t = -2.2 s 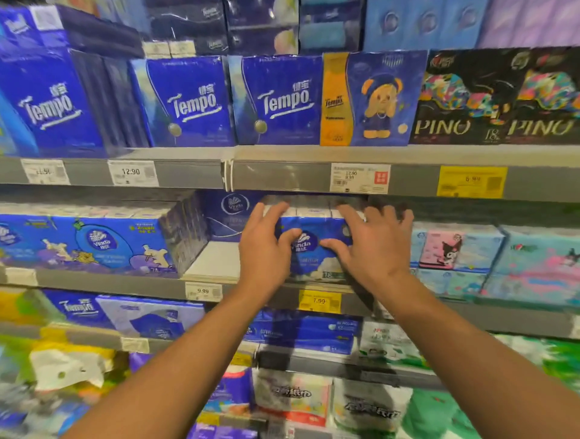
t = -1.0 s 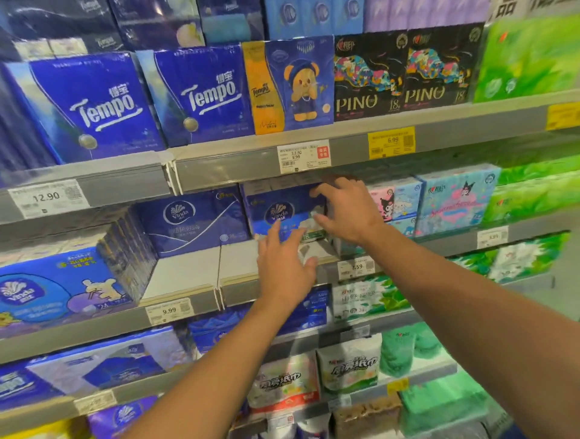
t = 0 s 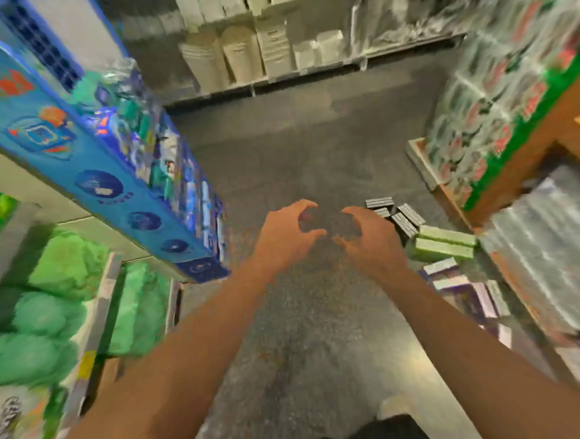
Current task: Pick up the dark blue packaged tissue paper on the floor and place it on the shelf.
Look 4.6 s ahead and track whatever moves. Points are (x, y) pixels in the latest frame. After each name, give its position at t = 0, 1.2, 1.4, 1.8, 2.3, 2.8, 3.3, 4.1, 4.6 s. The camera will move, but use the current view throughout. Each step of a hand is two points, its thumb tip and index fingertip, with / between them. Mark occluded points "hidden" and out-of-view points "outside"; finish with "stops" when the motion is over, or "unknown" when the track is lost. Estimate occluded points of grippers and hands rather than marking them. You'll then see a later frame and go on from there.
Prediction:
left hand: (327, 234)/(317, 210) outside outside outside unknown
right hand: (330, 237)/(339, 216) outside outside outside outside outside outside outside outside

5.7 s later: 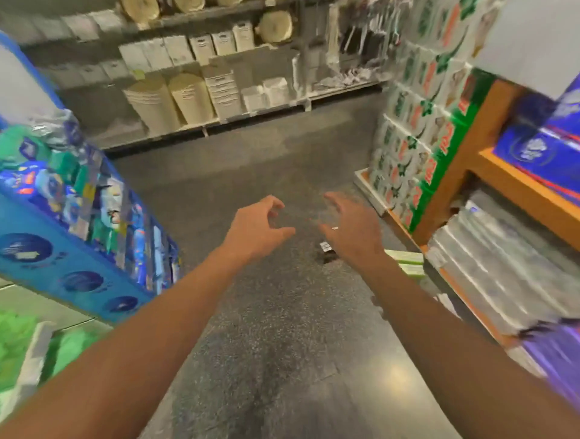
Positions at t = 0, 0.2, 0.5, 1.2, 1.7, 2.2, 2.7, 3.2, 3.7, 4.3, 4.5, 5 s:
dark blue Vinda tissue pack: hidden hidden hidden (482, 387) (481, 392) (509, 275) (385, 111) outside hidden hidden hidden hidden
left hand: (296, 230)/(285, 210) (374, 241)/(365, 221) (431, 264)/(423, 249) (458, 386)/(460, 376) (473, 403)/(484, 382) (499, 276)/(518, 264) (369, 114)/(362, 84) unknown
right hand: (315, 222)/(323, 193) (402, 238)/(412, 212) (454, 274)/(467, 260) (480, 401)/(487, 387) (478, 398)/(490, 392) (502, 281)/(524, 273) (379, 124)/(379, 88) outside unknown

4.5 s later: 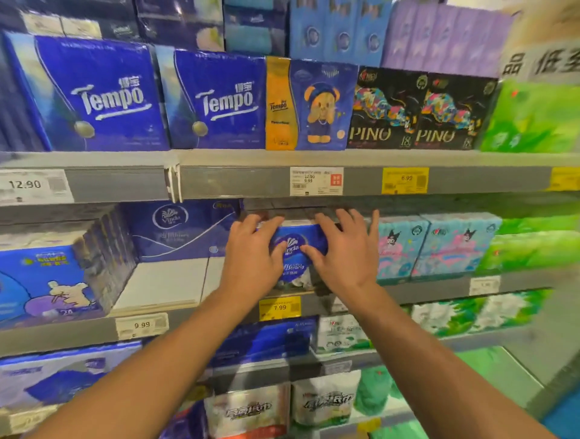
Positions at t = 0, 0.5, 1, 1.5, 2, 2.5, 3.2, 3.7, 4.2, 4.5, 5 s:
dark blue Vinda tissue pack: (297, 252) (324, 248) stops
left hand: (283, 242)/(276, 218) outside/(446, 393) unknown
right hand: (305, 249)/(320, 221) outside/(510, 437) unknown

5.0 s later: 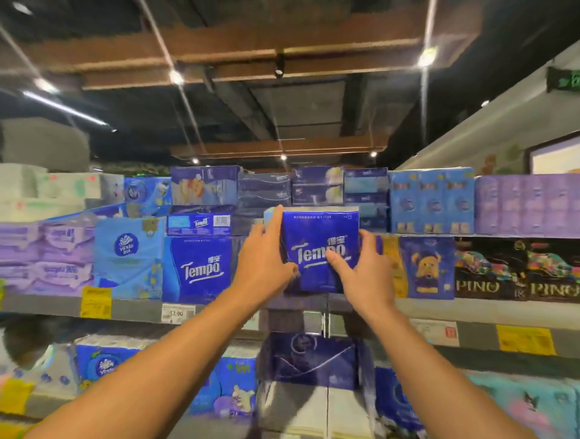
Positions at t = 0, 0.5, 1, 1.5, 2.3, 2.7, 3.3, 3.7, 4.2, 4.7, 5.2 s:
dark blue Tempo tissue pack: (314, 249) (288, 265) (276, 266) stops
left hand: (301, 269)/(281, 207) (284, 286)/(275, 257) (280, 280)/(260, 254) (336, 371)/(333, 337) unknown
right hand: (327, 251)/(354, 236) (296, 278)/(322, 254) (285, 284)/(306, 256) (361, 393)/(398, 363) unknown

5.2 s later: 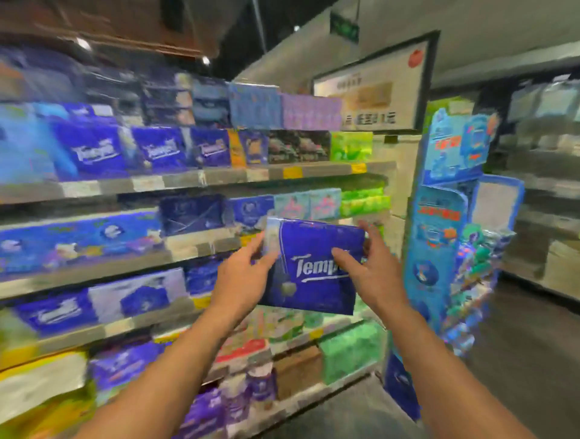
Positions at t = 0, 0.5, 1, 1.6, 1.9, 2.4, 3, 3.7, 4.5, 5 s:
dark blue Tempo tissue pack: (313, 266) (189, 181) (222, 137) (216, 147) (215, 146) (210, 150) hidden hidden hidden hidden
left hand: (279, 251)/(268, 231) (155, 171)/(149, 151) (203, 142)/(197, 123) (209, 157)/(194, 142) (209, 157)/(198, 142) (280, 226)/(279, 213) outside unknown
right hand: (330, 252)/(351, 227) (202, 166)/(221, 145) (233, 128)/(244, 114) (217, 156)/(235, 128) (221, 156)/(233, 133) (282, 224)/(299, 207) outside unknown

